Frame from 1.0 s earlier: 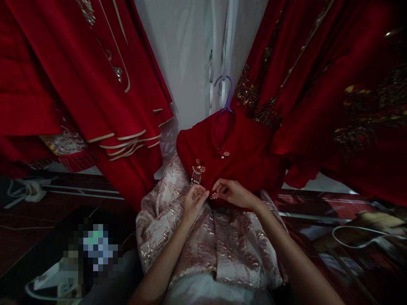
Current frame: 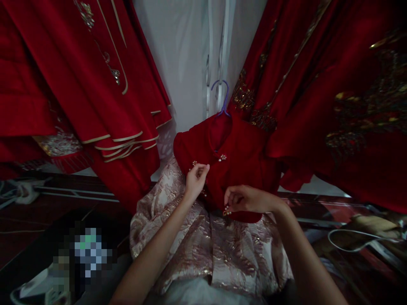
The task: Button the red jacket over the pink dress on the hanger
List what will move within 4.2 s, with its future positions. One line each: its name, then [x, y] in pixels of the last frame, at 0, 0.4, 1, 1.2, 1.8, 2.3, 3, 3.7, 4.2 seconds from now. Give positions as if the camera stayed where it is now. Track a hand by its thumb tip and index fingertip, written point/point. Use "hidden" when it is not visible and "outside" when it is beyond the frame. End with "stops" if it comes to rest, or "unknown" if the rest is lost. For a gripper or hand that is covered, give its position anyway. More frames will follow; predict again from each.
red jacket with jeweled clasps: [224, 167] [226, 168] [227, 167] [226, 168] [226, 167] [225, 166] [227, 163] [222, 141] hidden
pink brocade dress: [209, 241] [209, 241] [209, 241] [209, 241] [209, 241] [209, 241] [209, 241] [209, 241] [212, 213]
left hand: [207, 166]/[208, 166] [223, 160]/[221, 156] [221, 160]/[220, 159] [221, 159]/[218, 157] [221, 157]/[217, 154] [219, 153]/[217, 154] [186, 145]/[181, 125] [172, 127]/[173, 130] unknown
right hand: [230, 210]/[227, 206] [239, 218]/[233, 211] [238, 209]/[230, 203] [236, 209]/[228, 203] [237, 208]/[228, 201] [235, 201]/[228, 196] [214, 162]/[234, 142] [269, 128]/[267, 140] [278, 137]/[274, 147]

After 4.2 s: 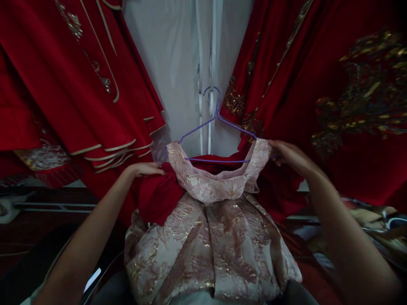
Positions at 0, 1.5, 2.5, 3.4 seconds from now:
pink brocade dress: [210, 222] [211, 231] [214, 232] [211, 225]
right hand: [270, 140]/[266, 149] [269, 168]/[267, 170] [284, 157]/[282, 155] [256, 137]/[256, 142]

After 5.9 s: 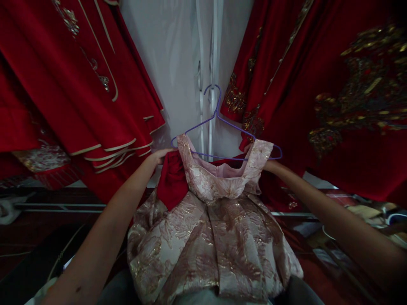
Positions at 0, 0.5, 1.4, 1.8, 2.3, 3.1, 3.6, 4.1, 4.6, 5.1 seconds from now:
red jacket with jeweled clasps: [175, 176] [210, 154] [219, 159] [222, 167] [222, 168] [222, 168] [221, 167] [220, 166] [223, 159] [221, 166]
left hand: [181, 148]/[182, 150] [176, 134]/[178, 138] [205, 154]/[201, 152] [218, 166]/[214, 157] [215, 168]/[215, 164] [217, 168]/[218, 167] [218, 167]/[218, 169] [220, 168]/[223, 163] [223, 163]/[226, 164] [200, 169]/[203, 169]

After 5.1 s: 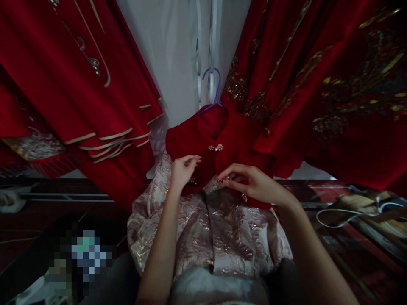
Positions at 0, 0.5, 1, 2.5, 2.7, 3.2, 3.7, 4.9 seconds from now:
left hand: [197, 159]/[201, 159] [189, 160]/[190, 162] [187, 162]/[190, 161] [195, 185]/[199, 181] [192, 188]/[200, 184] [198, 181]/[191, 188] [193, 182]/[190, 181] [195, 187]/[195, 184]
right hand: [226, 182]/[219, 180] [208, 166]/[202, 162] [200, 167]/[196, 164] [220, 173]/[216, 171] [216, 181]/[213, 175] [214, 188]/[214, 185] [215, 177]/[216, 174] [202, 181]/[203, 177]

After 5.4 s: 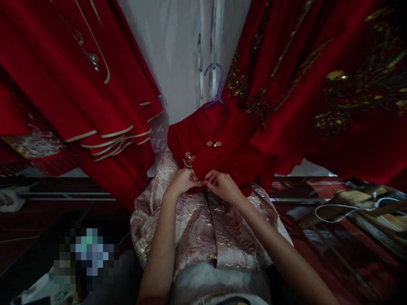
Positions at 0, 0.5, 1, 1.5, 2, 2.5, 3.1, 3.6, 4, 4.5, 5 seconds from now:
red jacket with jeweled clasps: [216, 151] [216, 150] [217, 152] [218, 152] [222, 155] [224, 156] [225, 155] [219, 131] [214, 138] [166, 176] [166, 176]
pink brocade dress: [209, 224] [209, 224] [209, 224] [209, 224] [209, 224] [209, 224] [209, 224] [209, 224] [209, 224] [212, 205] [212, 206]
left hand: [201, 184]/[198, 181] [203, 182]/[198, 178] [190, 159]/[194, 157] [189, 160]/[191, 157] [208, 152]/[210, 147] [219, 147]/[218, 145] [198, 136]/[201, 116] [169, 126]/[169, 118] unknown
right hand: [206, 183]/[205, 180] [203, 182]/[205, 180] [212, 192]/[213, 187] [211, 193]/[213, 187] [226, 205]/[226, 196] [236, 200]/[232, 195] [212, 140]/[216, 130] [253, 123]/[261, 121] [261, 118]/[266, 133] [265, 124]/[262, 125] [275, 124]/[273, 125]

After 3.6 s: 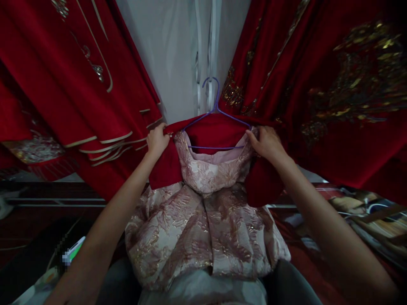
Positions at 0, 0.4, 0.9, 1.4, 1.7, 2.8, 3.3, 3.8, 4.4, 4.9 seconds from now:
red jacket with jeweled clasps: [213, 140] [208, 146] [163, 182] stops
right hand: [247, 132]/[254, 129] [253, 127]/[259, 141] [257, 132]/[255, 133] [267, 133]/[265, 133] [263, 156]/[263, 158] [284, 149]/[283, 150] [264, 130]/[263, 131] [251, 125]/[253, 124] stops

